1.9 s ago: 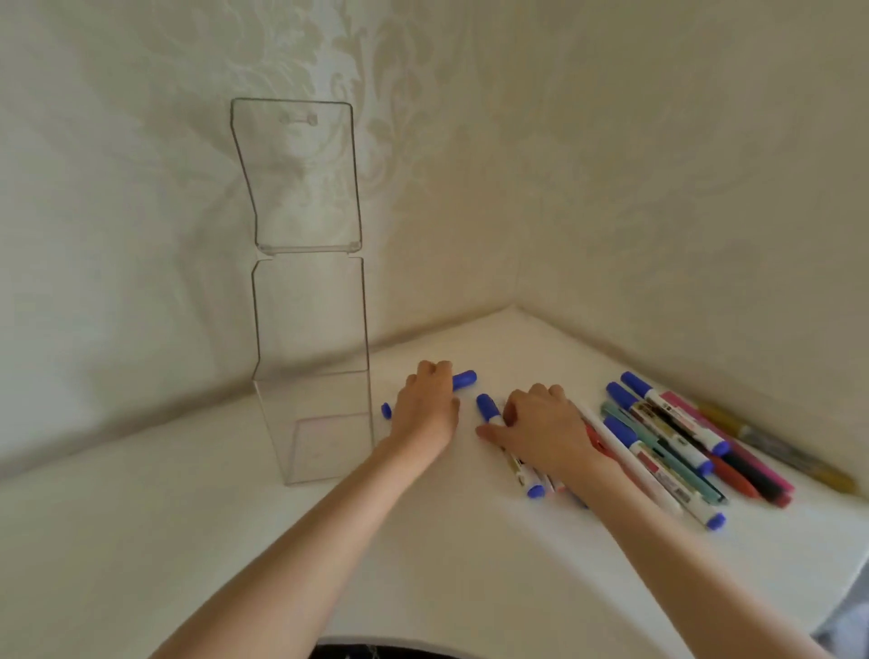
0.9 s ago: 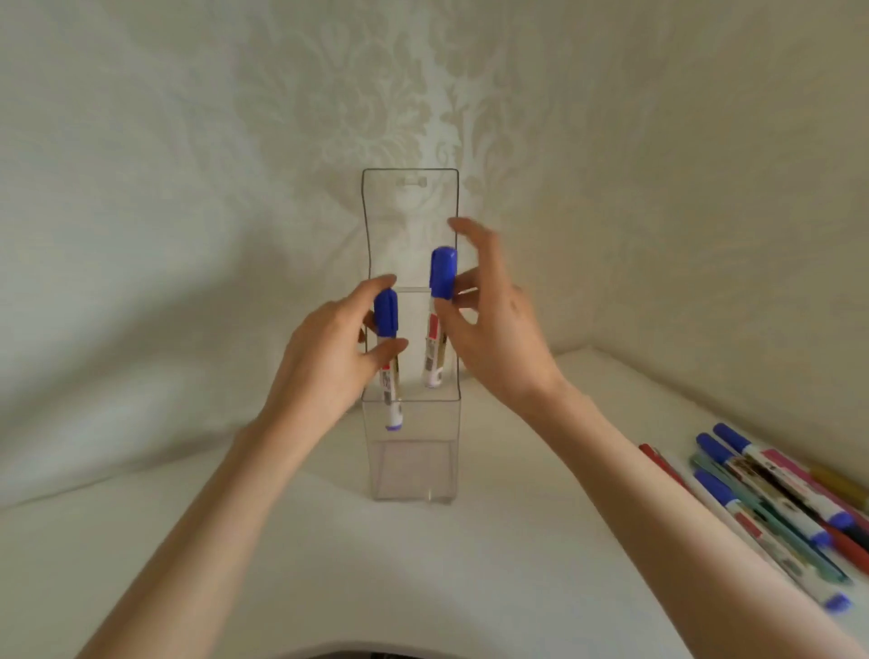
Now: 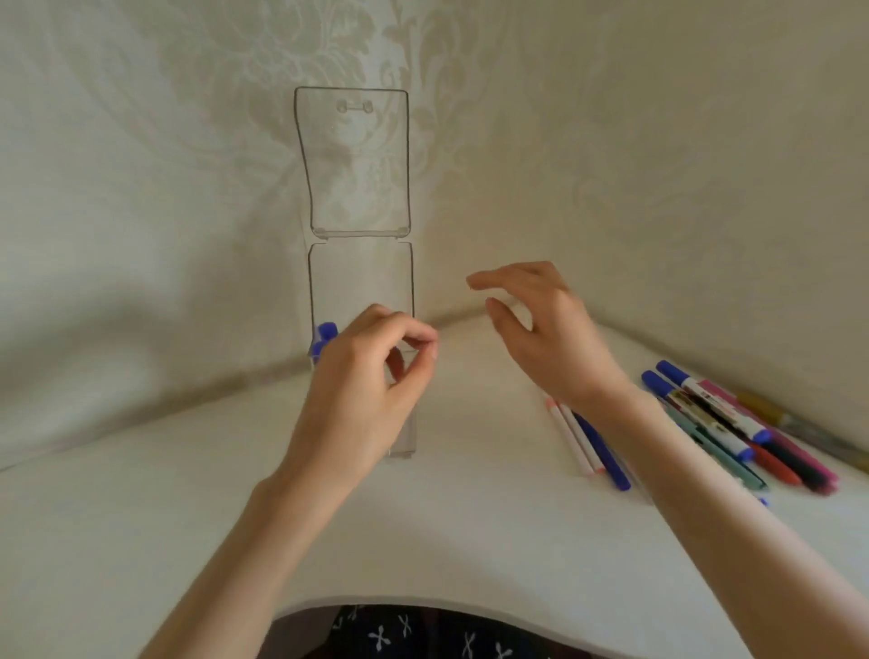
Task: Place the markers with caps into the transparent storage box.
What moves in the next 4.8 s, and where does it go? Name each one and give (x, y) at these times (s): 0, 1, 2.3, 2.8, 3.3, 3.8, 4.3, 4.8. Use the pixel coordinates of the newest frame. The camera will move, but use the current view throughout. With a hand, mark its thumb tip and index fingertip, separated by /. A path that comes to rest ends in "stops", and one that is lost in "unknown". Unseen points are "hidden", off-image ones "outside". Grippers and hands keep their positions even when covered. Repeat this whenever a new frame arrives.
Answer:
pair of thin white pens: (573, 435) (566, 441) (347, 252) (350, 311) (373, 403) (373, 403) hidden hidden
bunch of three thin white pens: hidden (632, 467) (471, 214) (433, 248) (374, 314) (382, 392) stops
white pen: (671, 444) (671, 444) (671, 444) (671, 444) (671, 444) (671, 444) (671, 444) (646, 411)
left hand: (429, 347)/(435, 347) (566, 395)/(532, 393) (328, 205)/(298, 137) (351, 274)/(332, 223) (373, 249)/(378, 232) (362, 309)/(362, 285) (545, 396)/(542, 395) (599, 392)/(543, 381)
right hand: (491, 299)/(466, 278) (593, 423)/(616, 420) (475, 183)/(474, 189) (439, 216)/(436, 220) (355, 284)/(351, 284) (384, 303)/(367, 270) (623, 359)/(610, 350) (605, 393)/(635, 399)

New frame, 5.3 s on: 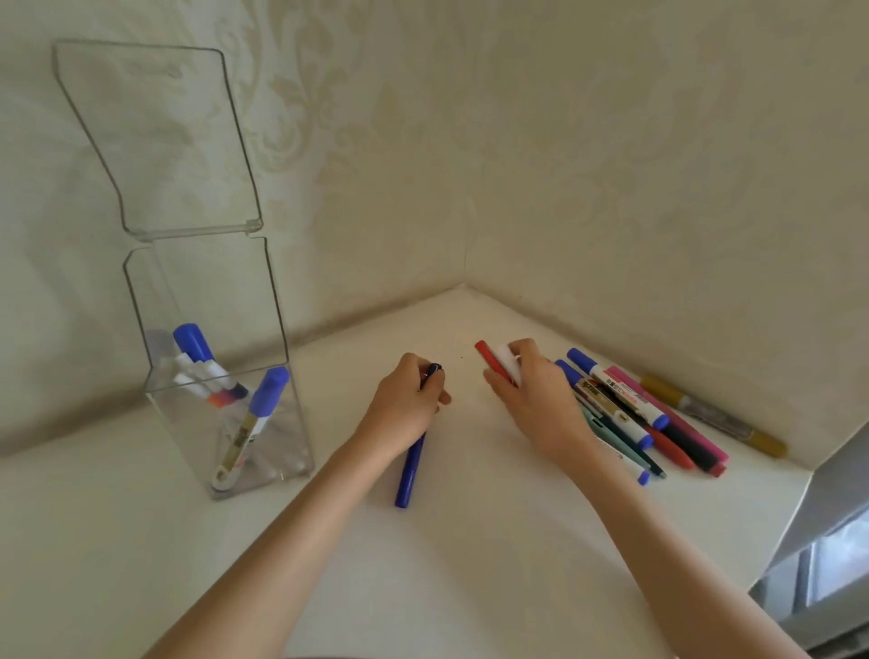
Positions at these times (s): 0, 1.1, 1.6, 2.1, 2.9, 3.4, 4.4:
dark blue pen: (415, 438) (217, 404) stops
red pen: (513, 383) (314, 328) (139, 289) (216, 379) (236, 390) stops
white pen: (523, 378) (383, 344) (271, 236) (258, 337) (277, 391) stops
white marker with blue cap: (618, 457) (618, 457) (618, 457) (618, 457) (618, 457) (580, 445) (293, 408)
teal pen: (611, 433) (611, 433) (611, 433) (611, 433) (611, 433) (581, 422) (344, 371)
slim black pen: (638, 455) (638, 455) (638, 455) (638, 455) (638, 455) (630, 443) (413, 357)
white marker with blue cap: (606, 405) (606, 405) (606, 405) (606, 405) (606, 405) (591, 398) (447, 314)
left hand: (439, 367)/(438, 372) (246, 284)/(242, 304) (163, 233)/(135, 178) (216, 344)/(219, 333) (512, 400)/(496, 427) (572, 394)/(514, 383) (382, 303)/(380, 332)
right hand: (489, 362)/(504, 353) (321, 288)/(321, 286) (243, 140)/(267, 170) (216, 291)/(245, 228) (598, 373)/(587, 365) (585, 397)/(585, 395) (425, 316)/(412, 313)

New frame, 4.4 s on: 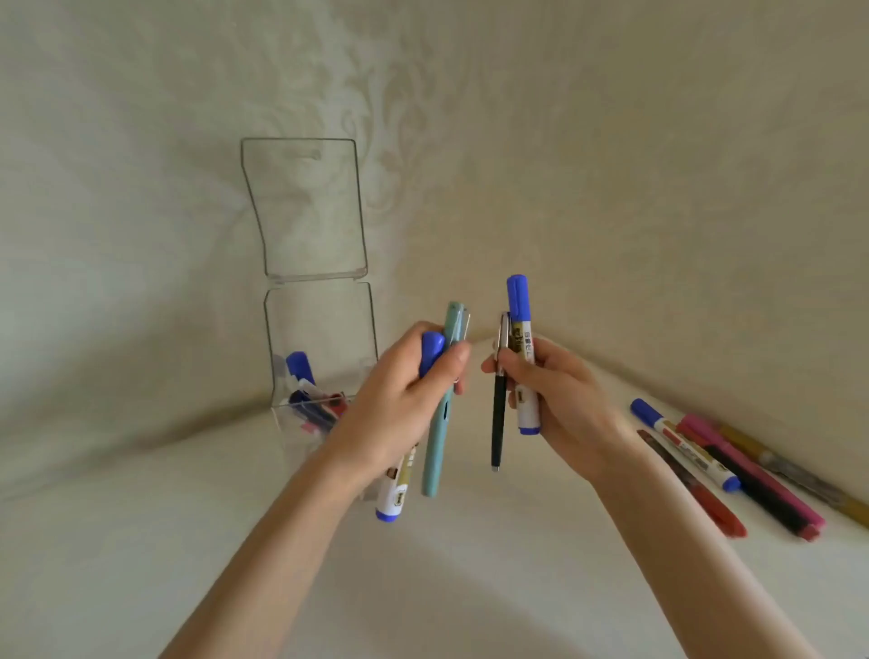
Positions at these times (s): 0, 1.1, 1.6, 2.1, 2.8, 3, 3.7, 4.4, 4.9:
white marker with blue cap: (410, 427) (214, 337) (212, 354) (126, 336) (287, 366) hidden hidden hidden hidden
teal pen: (444, 399) (290, 345) (316, 390) stops
slim black pen: (500, 391) (333, 397) (333, 397) hidden hidden hidden hidden hidden hidden
white marker with blue cap: (523, 355) (366, 315) (328, 287) (334, 380) (331, 384) (331, 384) hidden hidden hidden
white marker with blue cap: (684, 444) (684, 444) (684, 444) (684, 444) (684, 444) (684, 444) (684, 444) (648, 422) (520, 420)
pink highlighter: (754, 470) (754, 470) (754, 470) (754, 470) (754, 470) (754, 470) (721, 443) (692, 434) (551, 432)
thick black marker with red cap: (751, 484) (751, 484) (751, 484) (751, 484) (751, 484) (751, 484) (712, 451) (684, 446) (554, 443)
slim red and black marker: (693, 484) (693, 484) (693, 484) (693, 484) (693, 484) (693, 484) (693, 484) (667, 490) (548, 496)
left hand: (467, 343)/(463, 367) (300, 312)/(274, 286) (287, 332)/(289, 326) (160, 290)/(168, 246) (311, 381)/(304, 368) (317, 365)/(297, 394) (645, 444)/(617, 455) (664, 440)/(615, 431) (521, 439)/(495, 427)
right hand: (499, 355)/(486, 352) (378, 293)/(377, 251) (360, 282)/(378, 204) (322, 347)/(344, 349) (423, 334)/(403, 333) (420, 372)/(404, 365) (708, 440)/(728, 440) (665, 436)/(689, 419) (536, 428)/(555, 415)

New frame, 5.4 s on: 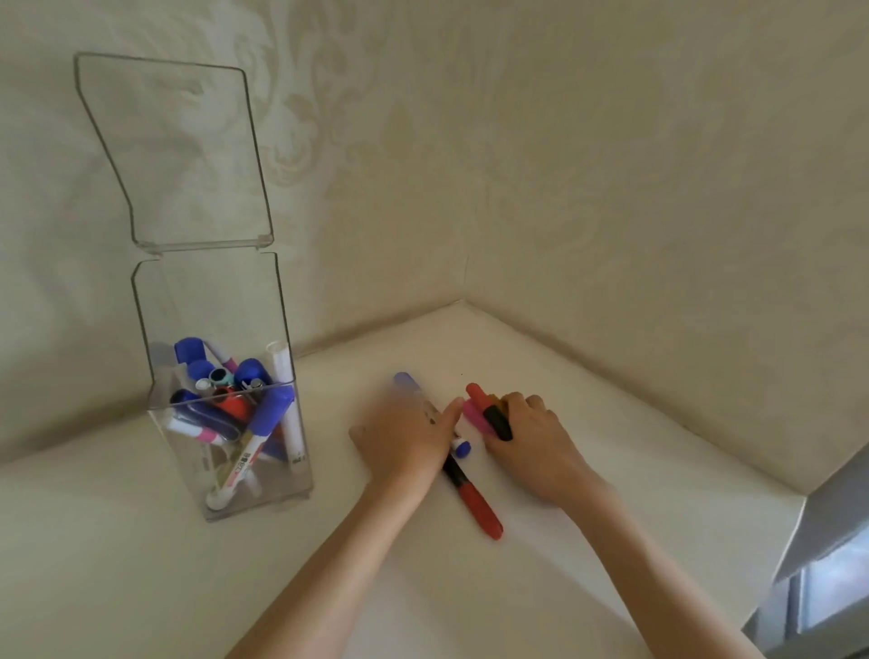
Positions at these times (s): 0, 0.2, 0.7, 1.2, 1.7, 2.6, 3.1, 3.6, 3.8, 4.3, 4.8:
white marker with blue cap: (432, 414) (434, 397) (383, 369) (237, 259) (45, 216) (151, 285) (37, 258) (66, 298) (61, 305) (146, 238) (191, 332)
pink highlighter: (486, 427) (490, 420) (482, 375) (291, 321) (92, 259) (198, 354) stops
gold marker: (502, 410) (508, 404) (504, 398) (344, 344) (304, 316) (304, 329) (202, 265) (254, 333) stops
thick black marker with red cap: (500, 425) (504, 416) (522, 367) (367, 299) (328, 280) (357, 295) (239, 225) (270, 315) (269, 325) (342, 263) (342, 280)
left hand: (457, 395)/(406, 408) (438, 391)/(412, 402) (414, 363)/(404, 385) (327, 273)/(324, 281) (145, 236)/(107, 206) (208, 291)/(191, 304) (51, 238)/(67, 225) (76, 273)/(101, 269) (70, 277)/(98, 271) (187, 241)/(104, 118) (201, 312)/(186, 307)
right hand: (486, 425)/(496, 408) (491, 417)/(507, 415) (481, 344)/(479, 340) (332, 292)/(335, 310) (296, 257)/(291, 243) (326, 271)/(325, 276) (225, 216)/(218, 181) (257, 317)/(280, 329) (260, 332)/(284, 344) (337, 208)/(314, 237) (350, 233)/(353, 195)

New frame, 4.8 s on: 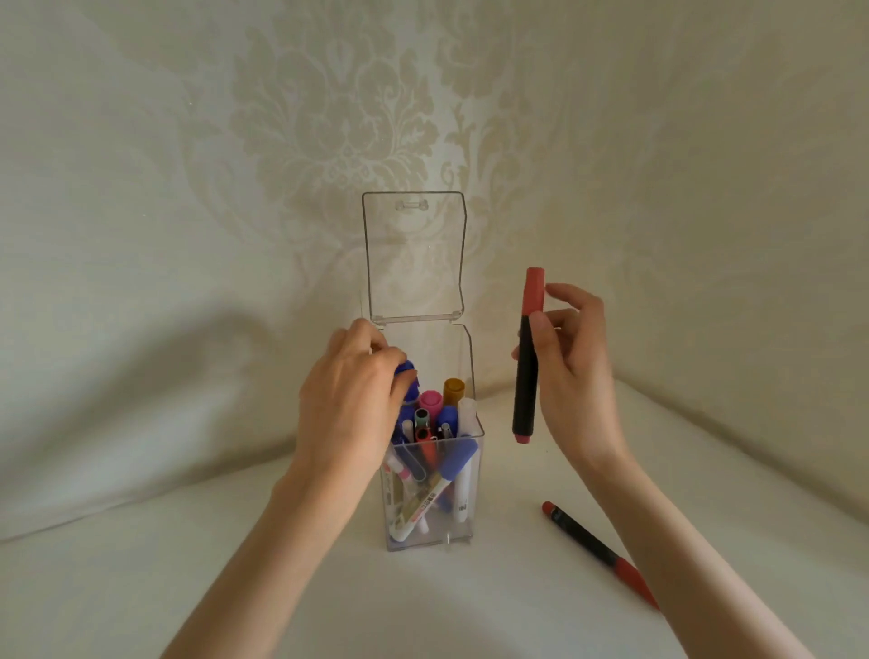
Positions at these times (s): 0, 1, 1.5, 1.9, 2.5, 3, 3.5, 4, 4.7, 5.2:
transparent storage box with hinged lid: (428, 435) (428, 435) (428, 435) (428, 435) (428, 435) (428, 435) (428, 435) (427, 417) (440, 403) (445, 366)
thick black marker with red cap: (528, 355) (425, 379) (432, 386) stops
slim red and black marker: (608, 557) (608, 557) (608, 557) (596, 552) (428, 334) (420, 370) (413, 402) (413, 402) (413, 402) hidden
left hand: (408, 371)/(397, 366) (424, 444)/(413, 437) (431, 447)/(417, 419) (445, 487)/(373, 426) (429, 463)/(370, 391) (421, 455)/(379, 389) (378, 283)/(355, 233) (374, 370)/(378, 302) (423, 463)/(395, 387) (455, 419)/(411, 350)
right hand: (538, 316)/(541, 286) (427, 346)/(419, 341) (524, 386)/(508, 376) (555, 519)/(566, 517) (432, 313)/(437, 283) (391, 387)/(417, 414) (495, 253)/(482, 239) (517, 298)/(484, 293) (460, 428)/(482, 365) (472, 384)/(481, 331)

